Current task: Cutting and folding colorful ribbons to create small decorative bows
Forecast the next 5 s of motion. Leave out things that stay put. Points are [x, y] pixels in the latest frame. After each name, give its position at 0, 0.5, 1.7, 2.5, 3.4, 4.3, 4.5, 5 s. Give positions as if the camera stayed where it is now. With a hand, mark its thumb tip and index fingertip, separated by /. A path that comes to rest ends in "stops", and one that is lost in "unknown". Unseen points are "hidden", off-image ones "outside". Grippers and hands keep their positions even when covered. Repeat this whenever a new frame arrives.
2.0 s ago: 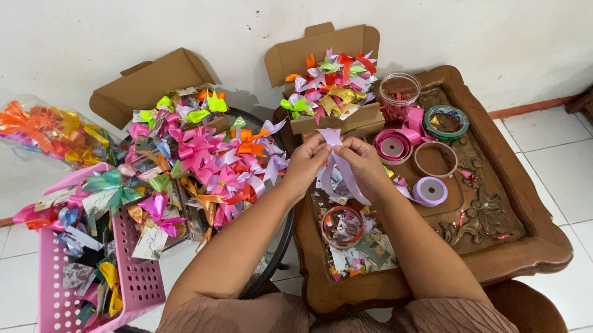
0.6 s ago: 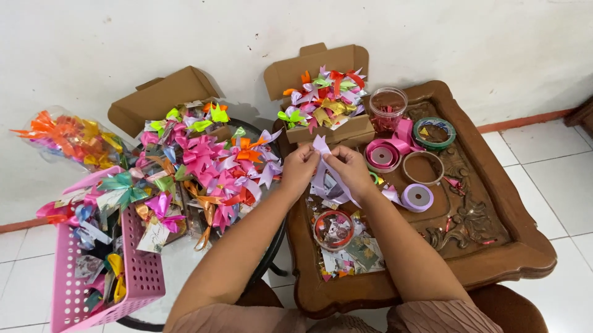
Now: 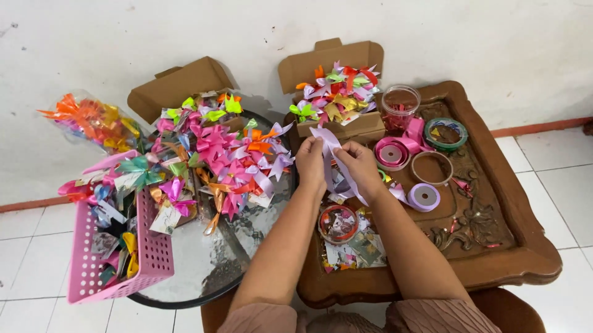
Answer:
lavender ribbon strip: [332, 162] [335, 168] [332, 169] [332, 171] [341, 175] [341, 173] [338, 171] [335, 168]
left hand: [319, 139]/[323, 138] [318, 142]/[320, 144] [319, 139]/[322, 136] [321, 142]/[321, 141] [341, 153]/[341, 154] [340, 154]/[342, 154] [332, 149]/[334, 149] [322, 144]/[326, 142]
right hand: [334, 151]/[335, 154] [331, 151]/[332, 157] [327, 153]/[330, 164] [328, 155]/[331, 167] [340, 143]/[340, 140] [342, 141]/[339, 143] [341, 141]/[336, 142] [327, 165]/[329, 168]

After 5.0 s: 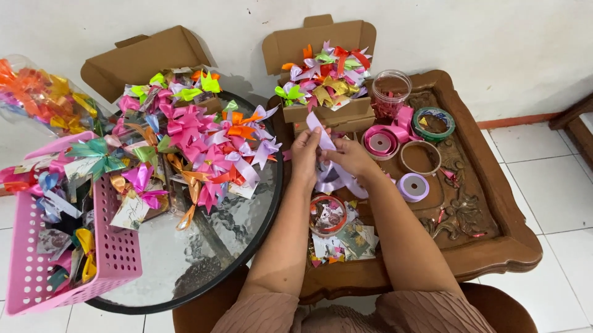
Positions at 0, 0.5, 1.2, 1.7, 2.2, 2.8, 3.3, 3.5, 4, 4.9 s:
lavender ribbon strip: [330, 155] [326, 162] [332, 173] [333, 174] [333, 174] [334, 177] [338, 181] [339, 182] [339, 182] [334, 182]
green-handled scissors: [363, 156] [363, 156] [357, 155] [361, 153] [362, 153] [368, 117] [356, 118] [358, 117] [362, 118] [358, 121]
left hand: [317, 130]/[321, 128] [309, 128]/[316, 128] [320, 130]/[326, 128] [321, 132]/[327, 128] [321, 132]/[325, 126] [318, 137]/[319, 120] [332, 137]/[338, 121] [334, 136]/[340, 121] [332, 136]/[336, 120] [341, 142]/[342, 144]
right hand: [322, 153]/[324, 155] [340, 151]/[339, 142] [364, 166]/[374, 164] [373, 162]/[380, 157] [369, 164]/[376, 160] [361, 136]/[372, 121] [336, 134]/[356, 123] [340, 134]/[361, 122] [344, 132]/[360, 121] [348, 143]/[363, 124]

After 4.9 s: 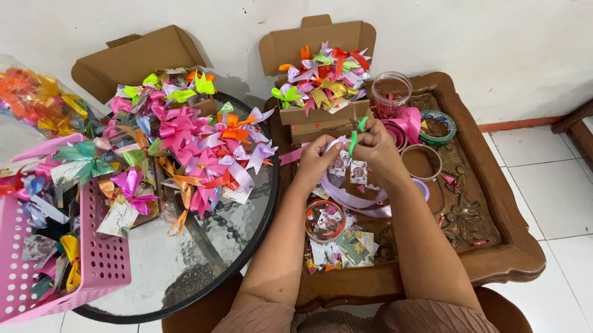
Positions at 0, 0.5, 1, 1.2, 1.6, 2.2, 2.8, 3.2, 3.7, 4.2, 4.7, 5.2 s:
green-handled scissors: [357, 130] [359, 125] [357, 125] [355, 127] [351, 134] [351, 157] stops
left hand: [339, 146]/[340, 148] [330, 139]/[333, 143] [330, 136]/[334, 142] [332, 139]/[336, 145] [332, 137]/[330, 136] [329, 135]/[326, 132] [336, 142]/[331, 136] [336, 142]/[333, 138] [335, 144]/[333, 140] stops
right hand: [347, 147]/[362, 128] [348, 141]/[362, 126] [342, 138]/[359, 126] [341, 139]/[358, 126] [345, 153]/[355, 143] [361, 174]/[366, 171] stops

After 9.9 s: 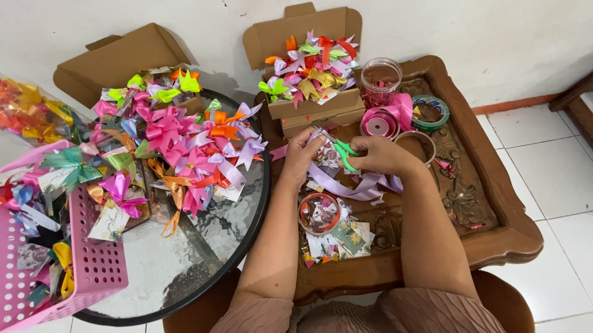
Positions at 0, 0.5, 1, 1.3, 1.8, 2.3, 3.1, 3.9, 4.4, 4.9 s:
green-handled scissors: [337, 147] [338, 146] [337, 147] [337, 146] [337, 145] [350, 126] [339, 146] stops
left hand: [326, 139]/[326, 141] [319, 138]/[320, 142] [324, 138]/[325, 142] [323, 137]/[324, 142] [320, 137]/[321, 142] [321, 132]/[324, 130] [315, 129]/[320, 130] [319, 134]/[321, 134] [322, 136]/[322, 139] [323, 137]/[324, 138]
right hand: [351, 166]/[358, 164] [350, 165]/[356, 162] [348, 165]/[355, 162] [348, 164]/[355, 162] [350, 163]/[354, 159] [353, 145]/[353, 142] [349, 165]/[354, 159] stops

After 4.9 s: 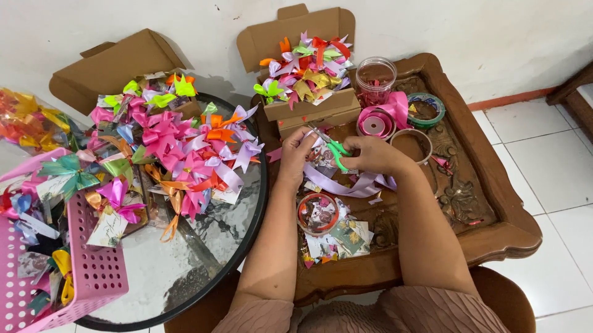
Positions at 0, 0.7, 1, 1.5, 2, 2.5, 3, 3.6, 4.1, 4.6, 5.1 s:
green-handled scissors: [332, 146] [332, 147] [332, 146] [332, 147] [333, 147] [334, 147] [353, 118] [350, 115] [349, 140] [363, 113] [343, 111]
lavender ribbon roll: [391, 182] [391, 182] [391, 182] [391, 182] [391, 182] [391, 182] [391, 182] [391, 182] [391, 182] [383, 166] [393, 162]
left hand: [318, 137]/[319, 139] [317, 137]/[317, 140] [316, 137]/[316, 140] [310, 134]/[313, 135] [312, 134]/[314, 137] [314, 135]/[315, 137] [309, 127]/[312, 122] [307, 127]/[304, 112] [304, 129]/[301, 113] [305, 127]/[300, 111] [312, 129]/[310, 122]
right hand: [343, 166]/[350, 160] [342, 167]/[349, 161] [343, 168]/[350, 160] [346, 167]/[350, 160] [348, 164]/[350, 160] [350, 165]/[351, 161] [350, 133]/[350, 127] [352, 136]/[355, 120] [353, 154]/[359, 159] [353, 130]/[364, 113] [339, 130]/[351, 109]

